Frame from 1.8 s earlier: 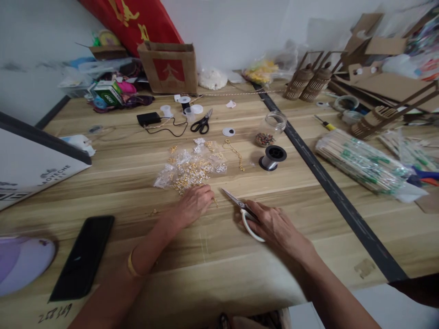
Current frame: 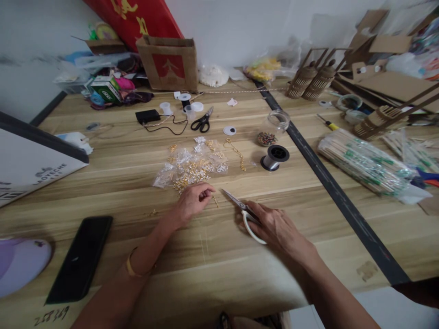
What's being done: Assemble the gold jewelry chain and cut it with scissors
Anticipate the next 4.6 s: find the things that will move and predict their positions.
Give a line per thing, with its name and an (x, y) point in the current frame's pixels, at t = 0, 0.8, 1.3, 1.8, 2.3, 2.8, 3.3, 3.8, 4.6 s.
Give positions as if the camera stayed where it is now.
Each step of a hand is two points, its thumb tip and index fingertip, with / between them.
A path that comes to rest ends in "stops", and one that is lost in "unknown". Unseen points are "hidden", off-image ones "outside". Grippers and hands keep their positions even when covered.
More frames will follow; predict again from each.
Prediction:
white-handled scissors: (244, 209) (239, 226) (236, 225) (233, 225) (230, 224) (231, 224) (230, 224) (256, 202) (256, 201)
thin gold chain: (215, 200) (212, 196) (212, 195) (211, 197) (210, 198) (209, 199) (209, 201) (214, 200) (217, 209)
left hand: (208, 196)/(215, 193) (209, 196)/(210, 190) (211, 197)/(209, 192) (210, 198)/(209, 194) (211, 198)/(209, 196) (211, 198)/(209, 196) (212, 199)/(209, 195) (214, 195)/(212, 192) (214, 212)/(217, 214)
right hand: (247, 220)/(245, 212) (241, 218)/(228, 232) (236, 215)/(224, 229) (232, 214)/(222, 227) (229, 215)/(220, 226) (229, 215)/(220, 226) (229, 217)/(221, 228) (255, 212)/(253, 202) (262, 212)/(258, 202)

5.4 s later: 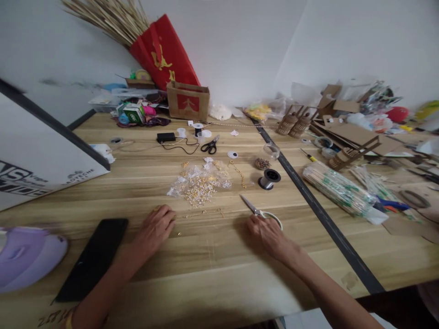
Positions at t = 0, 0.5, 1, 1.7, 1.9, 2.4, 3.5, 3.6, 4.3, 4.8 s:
thin gold chain: (202, 213) (195, 213) (196, 215) (207, 218) (216, 215) (219, 214) (222, 214) stops
left hand: (172, 218)/(176, 221) (165, 216)/(166, 223) (158, 216)/(160, 223) (199, 215)/(202, 217) (212, 215)/(213, 218) (214, 214)/(214, 218) (222, 216)/(220, 221) stops
right hand: (259, 228)/(252, 232) (224, 216)/(227, 216) (230, 216)/(228, 217) (229, 218)/(229, 219) (229, 218)/(230, 220) (230, 218)/(229, 220) (229, 217)/(229, 220) (229, 217)/(229, 220) (228, 217)/(229, 220) (230, 221)/(229, 222)

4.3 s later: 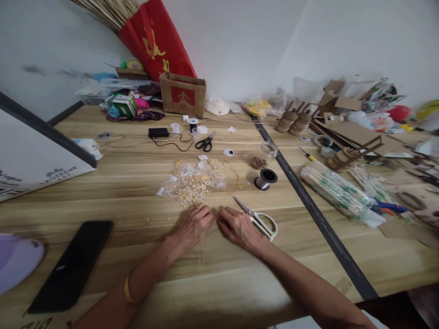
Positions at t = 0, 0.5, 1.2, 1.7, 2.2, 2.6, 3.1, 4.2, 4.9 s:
left hand: (213, 219)/(211, 224) (212, 219)/(212, 224) (208, 209)/(209, 211) stops
right hand: (221, 220)/(221, 223) (222, 225)/(221, 226) (257, 204)/(257, 205) (259, 200)/(256, 202) (263, 188)/(264, 193) (256, 199)/(255, 200) (252, 200)/(251, 202) (279, 194)/(279, 197) (281, 189)/(280, 192)

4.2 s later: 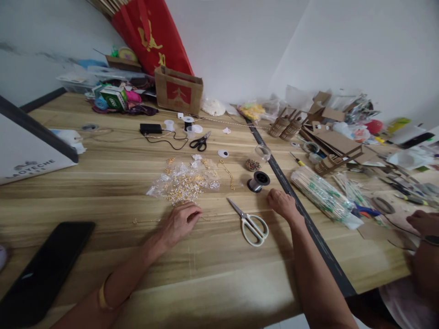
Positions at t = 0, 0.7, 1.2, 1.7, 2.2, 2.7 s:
right hand: (270, 196)/(270, 200) (272, 192)/(271, 194) (256, 197)/(254, 197) (254, 197)/(253, 198) (251, 196)/(244, 188) (249, 202)/(241, 190)

